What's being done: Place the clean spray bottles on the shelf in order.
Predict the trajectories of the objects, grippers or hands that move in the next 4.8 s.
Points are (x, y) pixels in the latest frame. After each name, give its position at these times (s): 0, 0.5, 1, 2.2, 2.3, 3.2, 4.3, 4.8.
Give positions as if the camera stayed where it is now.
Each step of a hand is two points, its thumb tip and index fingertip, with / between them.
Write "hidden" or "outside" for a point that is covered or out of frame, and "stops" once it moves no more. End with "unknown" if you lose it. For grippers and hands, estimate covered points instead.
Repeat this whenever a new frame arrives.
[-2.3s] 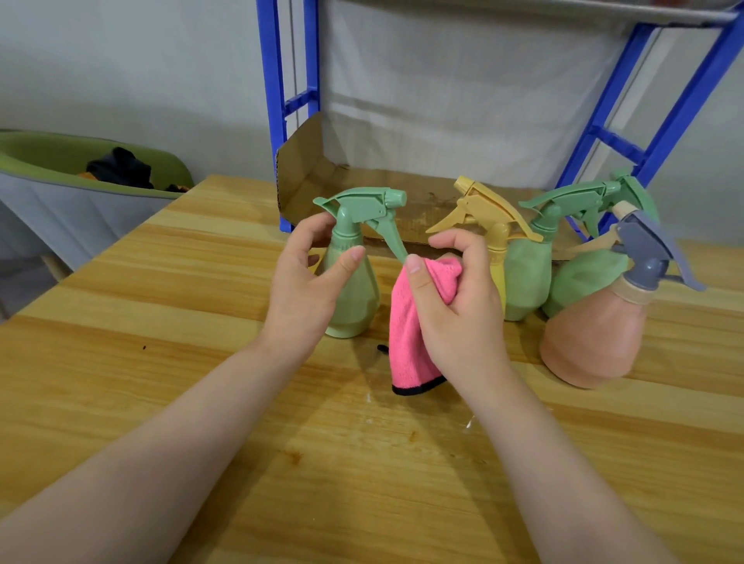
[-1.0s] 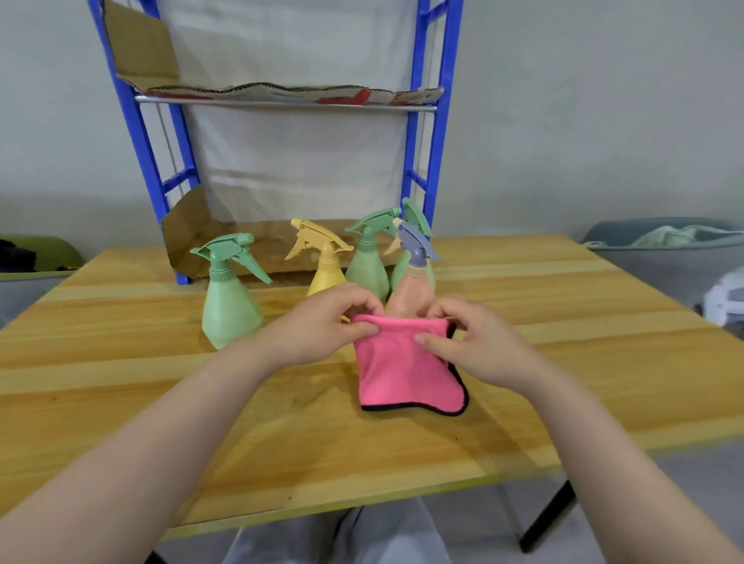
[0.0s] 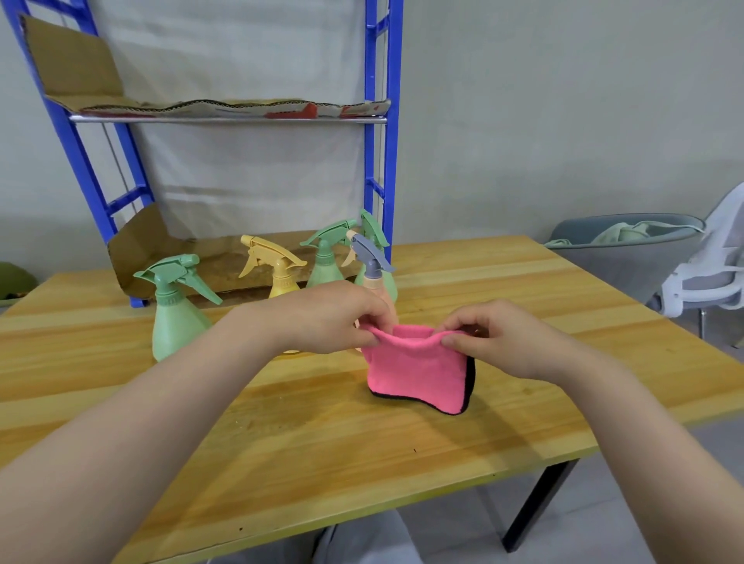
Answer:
pink cloth: (418, 370) (439, 359) (469, 413) (487, 403) stops
green spray bottle: (179, 322) (179, 322) (179, 322) (179, 322) (179, 322) (180, 258) (176, 232) (170, 234)
left hand: (378, 338)/(389, 343) (408, 317)/(389, 318) (425, 377)/(417, 375) (201, 396)/(213, 392) (151, 392)/(166, 388) (134, 324)/(129, 285) (134, 325)/(132, 284) (133, 325)/(135, 282)
right hand: (439, 339)/(431, 343) (475, 337)/(470, 316) (469, 364)/(466, 364) (268, 356)/(261, 340) (230, 354)/(229, 328) (147, 277)/(194, 246) (157, 237)/(192, 221) (156, 259)/(199, 229)

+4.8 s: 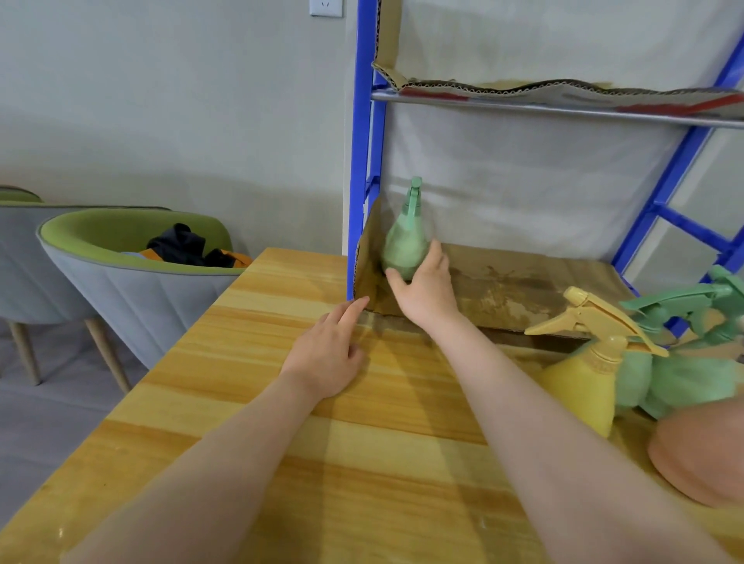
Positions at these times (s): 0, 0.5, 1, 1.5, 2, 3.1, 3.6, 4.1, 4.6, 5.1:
yellow spray bottle: (585, 386) (585, 386) (585, 386) (511, 357) (527, 314) (499, 255) (502, 254) stops
green spray bottle: (634, 370) (634, 370) (634, 370) (634, 370) (634, 370) (634, 370) (634, 370) (618, 363) (611, 366) (603, 376)
left hand: (356, 342)/(365, 292) (352, 349)/(371, 307) (354, 349)/(375, 317) (353, 347)/(374, 317) (352, 348)/(373, 317) (352, 344)/(374, 307) (352, 345)/(375, 309) (349, 347)/(374, 313) stops
right hand: (388, 268)/(435, 239) (476, 375)/(502, 328) (560, 414)/(620, 369) (482, 356)/(534, 317) (517, 304)/(542, 276) (493, 248)/(511, 223) (502, 266)/(536, 239) (582, 382)/(597, 346) (594, 397)/(648, 347) (598, 416)/(655, 375)

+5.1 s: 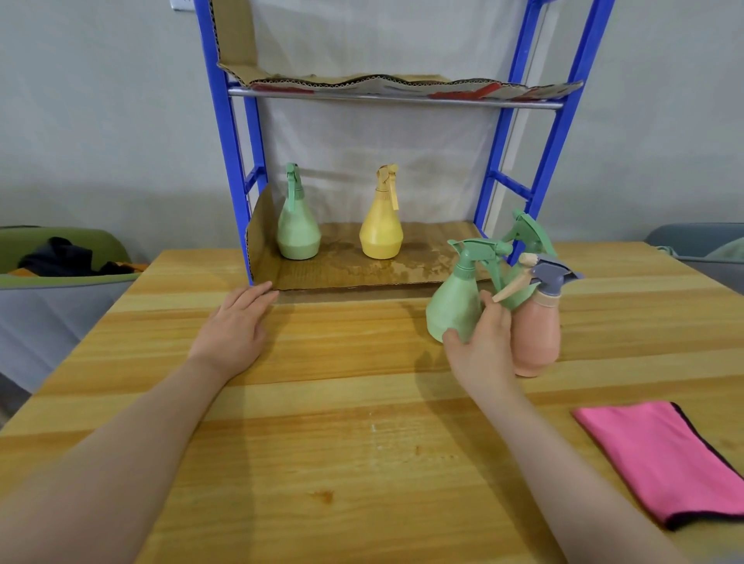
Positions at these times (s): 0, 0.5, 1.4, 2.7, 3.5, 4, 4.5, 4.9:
green spray bottle: (455, 302) (447, 298) (457, 233) (458, 221) stops
pink spray bottle: (536, 329) (536, 329) (536, 329) (536, 329) (530, 320) (522, 312) (462, 324) (457, 320)
right hand: (450, 331)/(484, 293) (421, 315)/(468, 290) (438, 244)/(482, 231) (449, 245)/(487, 230) (488, 341)/(513, 308) (506, 333)/(549, 300) (453, 332)/(473, 292) (434, 347)/(470, 295)

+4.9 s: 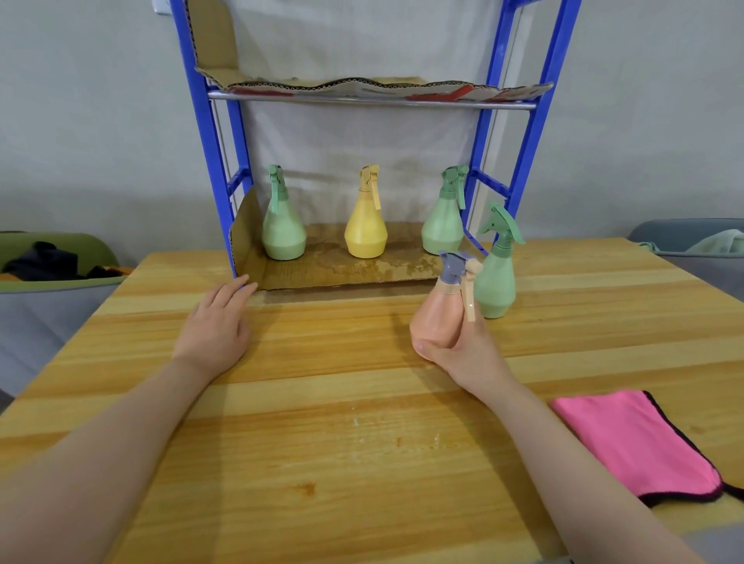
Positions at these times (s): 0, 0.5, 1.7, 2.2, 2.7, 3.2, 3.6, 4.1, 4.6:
pink spray bottle: (438, 316) (410, 255) (269, 36) (254, 32) (263, 36) stops
green spray bottle with sticker: (495, 279) (495, 279) (495, 279) (495, 279) (495, 279) (495, 279) (495, 279) (497, 270) (464, 294)
left hand: (238, 324)/(251, 287) (238, 267)/(227, 220) (220, 157)/(181, 86) (221, 156)/(183, 84) (231, 176)/(195, 110) (282, 269)/(262, 227) (287, 298)/(271, 262) (278, 310)/(266, 272) (278, 312)/(266, 273)
right hand: (415, 343)/(450, 292) (386, 284)/(428, 227) (238, 55)/(290, 24) (226, 53)/(275, 27) (265, 67)/(308, 35) (423, 258)/(445, 227) (478, 312)/(528, 286) (466, 289)/(518, 274) (457, 318)/(471, 275)

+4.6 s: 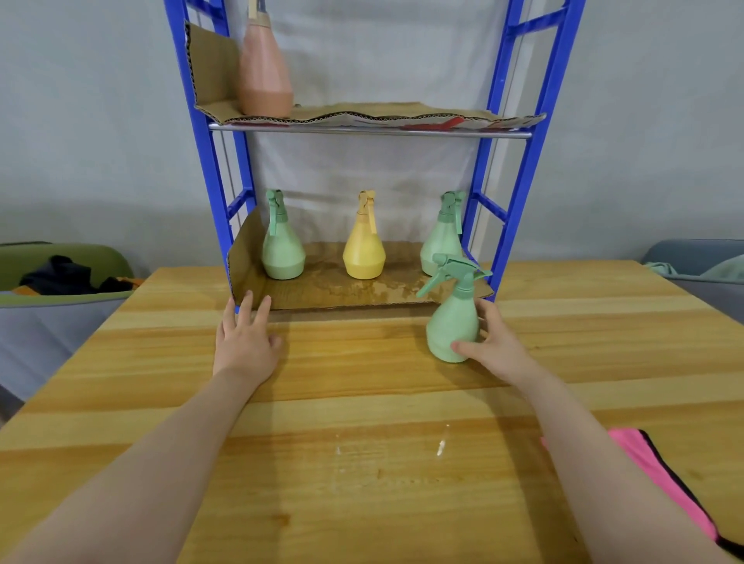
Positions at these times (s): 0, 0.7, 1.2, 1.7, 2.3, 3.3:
green spray bottle with sticker: (453, 322) (429, 318) (430, 285) (477, 69) (465, 73) (463, 75)
left hand: (272, 332)/(262, 294) (274, 331)/(262, 293) (258, 297)/(245, 252) (244, 222)/(220, 176) (246, 215)/(220, 169) (245, 222)/(220, 172)
right hand: (449, 345)/(465, 300) (412, 330)/(451, 297) (406, 313)/(443, 274) (438, 117)/(492, 72) (438, 111)/(469, 86) (444, 111)/(481, 73)

